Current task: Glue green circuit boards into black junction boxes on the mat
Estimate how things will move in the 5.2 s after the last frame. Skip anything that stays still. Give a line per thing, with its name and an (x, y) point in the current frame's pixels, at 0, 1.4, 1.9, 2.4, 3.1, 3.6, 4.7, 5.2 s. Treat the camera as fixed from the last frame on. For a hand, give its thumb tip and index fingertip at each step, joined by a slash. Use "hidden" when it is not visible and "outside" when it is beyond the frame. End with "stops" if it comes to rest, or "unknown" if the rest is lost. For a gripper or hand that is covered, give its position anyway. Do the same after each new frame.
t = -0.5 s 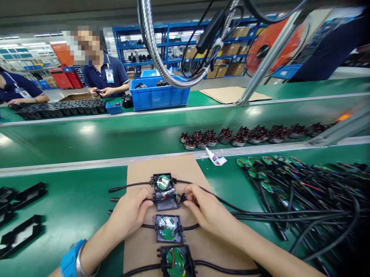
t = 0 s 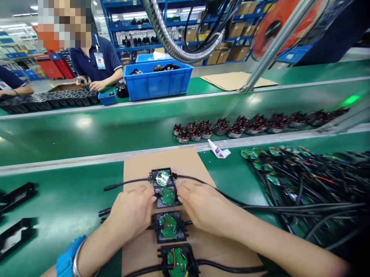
left hand: (151, 196)/(152, 200) (149, 196)/(149, 195) (143, 214)/(159, 195) (164, 207)/(169, 210) (160, 210)/(175, 203) (157, 212)/(176, 201) (146, 177)/(148, 180) (147, 176)/(148, 178)
right hand: (184, 199)/(182, 201) (177, 206)/(172, 204) (190, 211)/(175, 196) (185, 198)/(186, 205) (187, 201)/(187, 208) (186, 197)/(183, 200) (178, 178)/(180, 184) (172, 183)/(168, 182)

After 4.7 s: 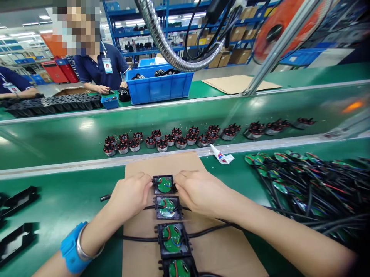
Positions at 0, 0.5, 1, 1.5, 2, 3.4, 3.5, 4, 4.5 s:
left hand: (147, 183)/(149, 186) (148, 181)/(149, 183) (151, 180)/(150, 188) (150, 179)/(148, 192) (148, 182)/(146, 188) (158, 191)/(164, 189) (157, 192)/(168, 184) (156, 194)/(168, 184) (149, 187)/(163, 180)
right hand: (180, 184)/(182, 190) (173, 189)/(169, 188) (172, 190)/(170, 192) (173, 194)/(172, 195) (171, 191)/(171, 194) (177, 182)/(176, 186) stops

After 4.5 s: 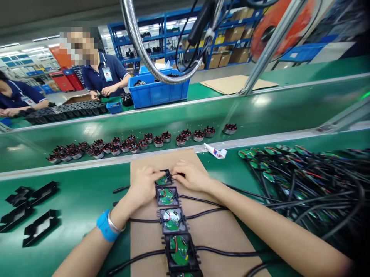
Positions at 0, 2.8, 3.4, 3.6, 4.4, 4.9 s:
row of black junction boxes with cables: (173, 220) (129, 127) (84, 136) stops
group of black junction boxes: hidden (14, 206) (48, 203) (41, 176) (22, 192) (40, 195)
left hand: (152, 179)/(164, 173) (84, 146)/(83, 142) (5, 239)/(3, 240) (4, 245)/(0, 244) outside outside
right hand: (175, 174)/(174, 178) (125, 142)/(126, 139) (44, 203)/(49, 196) (38, 177)/(44, 170) (16, 201)/(24, 192) (36, 212)/(39, 205)

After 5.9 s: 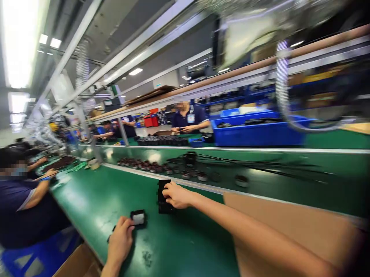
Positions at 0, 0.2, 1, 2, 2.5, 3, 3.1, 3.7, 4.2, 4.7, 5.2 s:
group of black junction boxes: (166, 196) (243, 247) outside outside outside stops
pair of black junction boxes: (134, 220) (160, 217) (313, 252) (300, 253) (299, 250) (307, 253) (308, 253) (305, 261) stops
green circuit board with cables: hidden hidden hidden hidden hidden hidden hidden hidden hidden outside (281, 224)
left hand: (130, 228)/(135, 229) (160, 222)/(162, 225) (305, 208)/(295, 198) (303, 241)/(295, 235) (305, 242)/(297, 237) unknown
right hand: (168, 203)/(167, 201) (245, 253)/(243, 253) outside outside unknown

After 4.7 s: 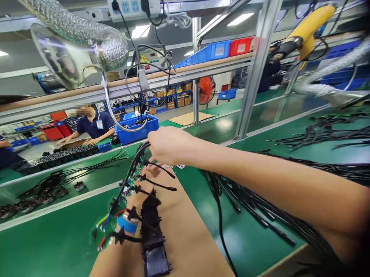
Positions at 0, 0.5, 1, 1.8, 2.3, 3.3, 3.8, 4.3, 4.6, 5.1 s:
green circuit board with cables: (145, 160) (130, 171) (150, 191) (146, 190) (146, 185) stops
green circuit board with cables: hidden (122, 175) (151, 205) (145, 197) stops
green circuit board with cables: hidden (113, 181) (153, 224) (152, 232) (152, 232) (152, 232) (151, 223) (148, 213) stops
green circuit board with cables: hidden (99, 189) (154, 248) (154, 253) (154, 253) (154, 253) (154, 253) (154, 253) (154, 265) (152, 232)
green circuit board with cables: (101, 233) (79, 202) (146, 266) hidden hidden hidden hidden (147, 257) stops
left hand: (144, 164)/(157, 159) (128, 203)/(132, 187) (132, 244)/(139, 224) (127, 190)/(127, 196) (133, 207)/(132, 208) (137, 220)/(136, 215) (137, 223)/(137, 226) (136, 223)/(138, 221) (141, 255)/(147, 253) (134, 232)/(138, 232)
right hand: (151, 146)/(155, 147) (147, 148)/(155, 149) (185, 172)/(188, 167) (156, 184)/(158, 185) (154, 193)/(156, 193) (156, 209)/(154, 205) (156, 224)/(156, 217) (158, 215)/(155, 212) (159, 274)/(157, 261) (164, 222)/(165, 225)

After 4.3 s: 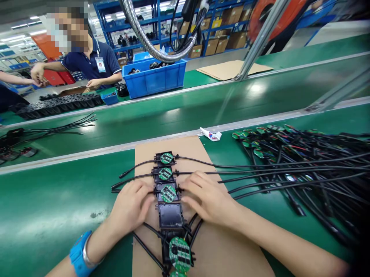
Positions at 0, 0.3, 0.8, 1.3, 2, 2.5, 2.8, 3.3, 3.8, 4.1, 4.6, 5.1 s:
white glue tube: (212, 135) (212, 135) (212, 135) (212, 135) (212, 135) (209, 133) (186, 147) (170, 164) (164, 158) (163, 158) (165, 159) (168, 159)
green circuit board with cables: (180, 253) (179, 263) (176, 222) (173, 217) stops
green circuit board with cables: (178, 273) (178, 273) (178, 273) (178, 273) (180, 250) (181, 246) stops
left hand: (153, 202)/(154, 199) (161, 242)/(168, 243) (151, 213)/(156, 214) (154, 248)/(159, 243) (146, 251)/(148, 256) (161, 188)/(159, 192) (175, 167)/(176, 164) (167, 166)/(163, 169) (167, 160)/(164, 163) (169, 161)/(167, 163) (172, 162)/(171, 163) (166, 158)/(167, 159)
right hand: (185, 201)/(179, 195) (185, 274)/(184, 261) (192, 212)/(193, 214) (197, 229)/(196, 228) (214, 228)/(214, 237) (206, 126)/(205, 124) (181, 149)/(187, 145) (169, 162)/(175, 170) (169, 168)/(170, 168) (168, 165)/(169, 163) (169, 162)/(173, 157) (171, 164)/(168, 159)

